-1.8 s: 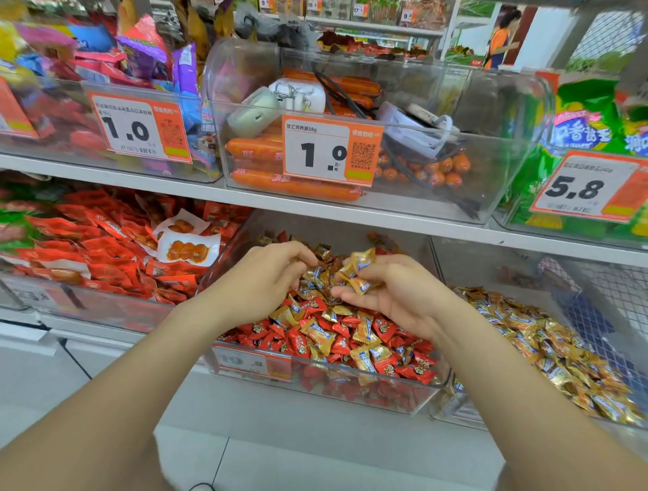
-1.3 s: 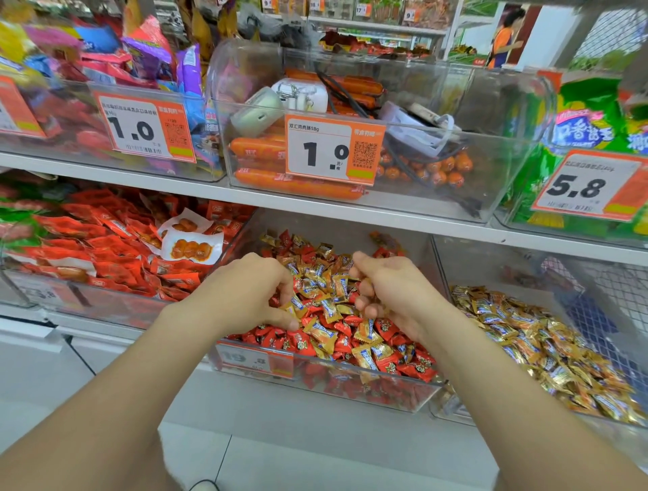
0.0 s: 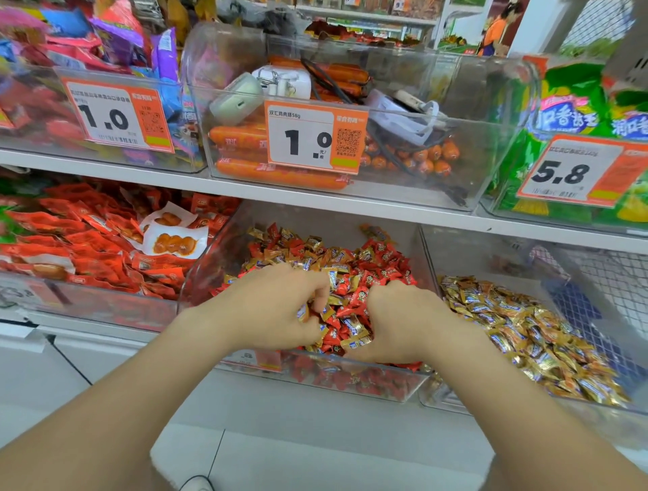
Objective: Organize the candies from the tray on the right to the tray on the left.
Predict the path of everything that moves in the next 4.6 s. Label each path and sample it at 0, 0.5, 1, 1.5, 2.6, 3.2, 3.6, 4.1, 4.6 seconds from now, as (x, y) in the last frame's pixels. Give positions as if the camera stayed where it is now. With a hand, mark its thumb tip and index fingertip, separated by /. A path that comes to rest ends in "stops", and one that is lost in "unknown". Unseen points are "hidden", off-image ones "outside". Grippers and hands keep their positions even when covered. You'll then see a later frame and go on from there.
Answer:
handful of gold-wrapped candies: hidden (371, 290) (383, 288) (391, 293) hidden (346, 335) (370, 302) (380, 289) (369, 275)
handful of gold-wrapped candies: hidden hidden hidden (330, 296) (311, 324) (296, 302) (319, 324) (317, 300) (316, 266)
right hand: (343, 358)/(384, 321) (357, 296)/(386, 311) (363, 283)/(356, 281) (363, 263)/(351, 269) (343, 325)/(362, 315) (332, 352)/(318, 344) (364, 303)/(370, 306) (376, 289)/(379, 285) (362, 278)/(373, 274)

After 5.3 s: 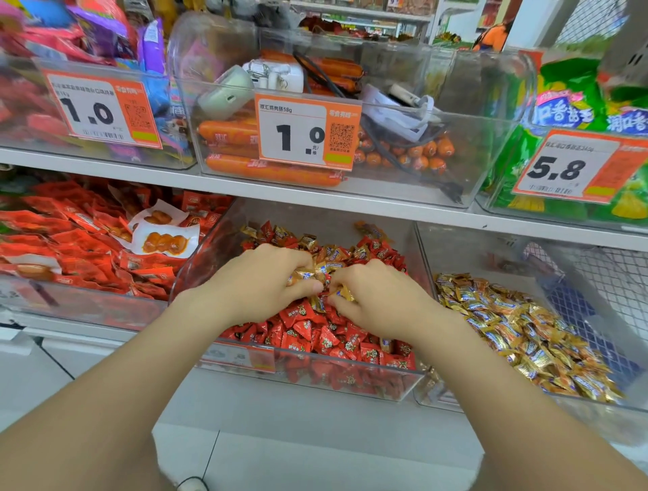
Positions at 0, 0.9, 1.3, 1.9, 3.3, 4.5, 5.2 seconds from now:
handful of gold-wrapped candies: (344, 293) (469, 272) hidden hidden hidden hidden hidden
handful of gold-wrapped candies: (307, 275) (336, 271) (525, 316) hidden hidden hidden hidden
handful of gold-wrapped candies: hidden hidden hidden hidden (299, 287) (312, 287) (281, 248)
left hand: (322, 285)/(301, 288) (358, 269)/(356, 276) (554, 315)/(542, 321) (521, 336)/(513, 289) (313, 304)/(308, 287) (329, 307)/(316, 283) (296, 246)/(289, 264)
right hand: (327, 294)/(329, 288) (456, 259)/(450, 272) (499, 341)/(490, 313) (541, 305)/(525, 302) (370, 278)/(349, 285) (345, 281)/(344, 289) (329, 284)/(313, 276)

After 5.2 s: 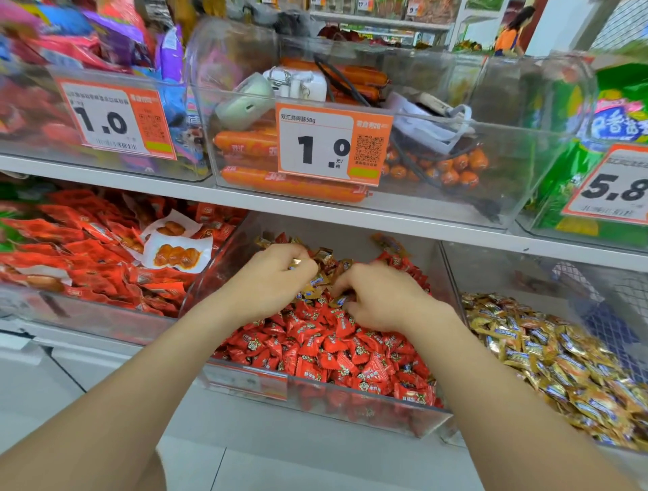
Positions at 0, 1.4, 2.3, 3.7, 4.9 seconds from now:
handful of gold-wrapped candies: (297, 264) (312, 279) (292, 276) hidden (285, 265)
handful of gold-wrapped candies: hidden (334, 283) (400, 279) (363, 280) (367, 279)
left hand: (312, 262)/(305, 282) (313, 282)/(313, 282) (319, 264)/(304, 285) (298, 293)/(301, 281) (296, 253)/(295, 256)
right hand: (347, 303)/(330, 293) (328, 290)/(337, 271) (389, 281)/(395, 304) (340, 271)/(363, 291) (368, 265)/(374, 304)

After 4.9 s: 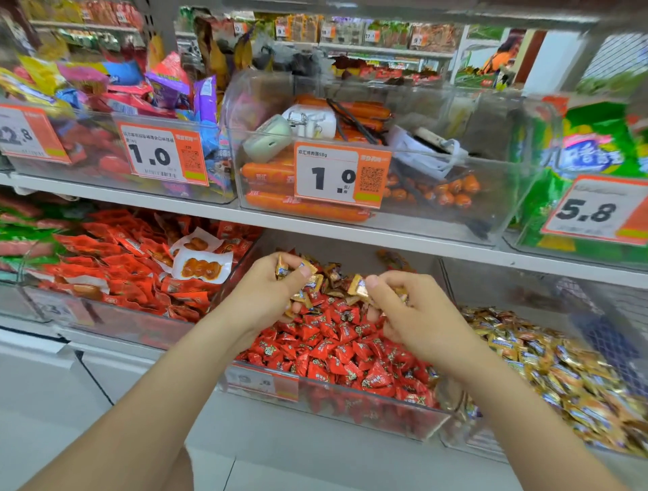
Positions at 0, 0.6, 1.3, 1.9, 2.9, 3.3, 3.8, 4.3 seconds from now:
handful of gold-wrapped candies: (298, 277) (557, 344) hidden hidden hidden hidden hidden hidden
scoop of red and gold candies: hidden hidden hidden (312, 287) (327, 274) (340, 314) (351, 337) hidden
left hand: (308, 266)/(306, 270) (573, 343)/(573, 338) (503, 333)/(492, 338) (315, 320)/(285, 299) (326, 329)/(326, 283) (335, 365)/(325, 286) (334, 370)/(341, 326) (323, 332)/(344, 328)
right hand: (371, 277)/(377, 312) (520, 384)/(510, 358) (523, 338)/(506, 330) (333, 301)/(327, 271) (337, 315)/(335, 254) (369, 351)/(353, 279) (419, 384)/(402, 368) (438, 353)/(418, 368)

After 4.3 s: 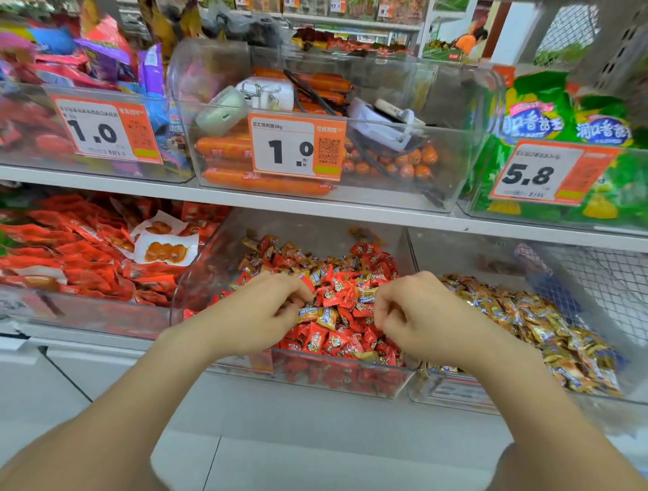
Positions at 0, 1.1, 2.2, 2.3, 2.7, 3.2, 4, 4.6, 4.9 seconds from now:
handful of gold-wrapped candies: hidden hidden hidden hidden hidden hidden (287, 277) (327, 277) (486, 298)
handful of gold-wrapped candies: hidden hidden hidden hidden hidden hidden (310, 272) (456, 281) (490, 325)
left hand: (293, 306)/(314, 301) (318, 284)/(298, 307) (291, 272)/(280, 274) (284, 275)/(282, 272) (298, 304)/(293, 293) (290, 250)/(266, 272) (290, 287)/(275, 286) (344, 264)/(325, 294) (502, 312)/(474, 315)
right hand: (401, 316)/(383, 332) (390, 273)/(371, 286) (331, 286)/(322, 285) (343, 298)/(325, 284) (348, 265)/(353, 283) (327, 267)/(330, 277) (312, 274)/(301, 272) (445, 254)/(458, 289) (475, 354)/(473, 324)

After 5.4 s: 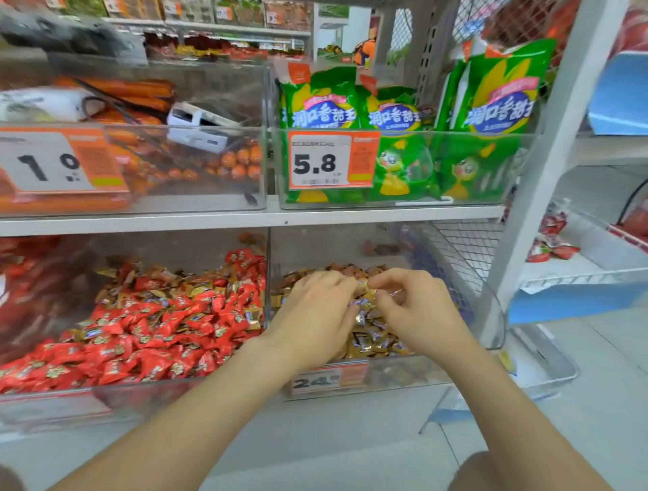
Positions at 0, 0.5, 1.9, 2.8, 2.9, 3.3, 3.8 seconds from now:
few gold-wrapped candies: hidden hidden hidden hidden (125, 318) (111, 312) (108, 290)
left hand: (355, 303)/(355, 295) (132, 305)/(92, 310) (87, 308)/(102, 309) (118, 324)/(149, 301) (129, 320)/(151, 301) (123, 310)/(128, 300) (108, 294)/(125, 278)
right hand: (380, 293)/(366, 290) (195, 305)/(196, 288) (158, 327)/(131, 307) (167, 324)/(139, 308) (166, 297)/(144, 292) (196, 285)/(168, 292) (174, 314)/(169, 304)

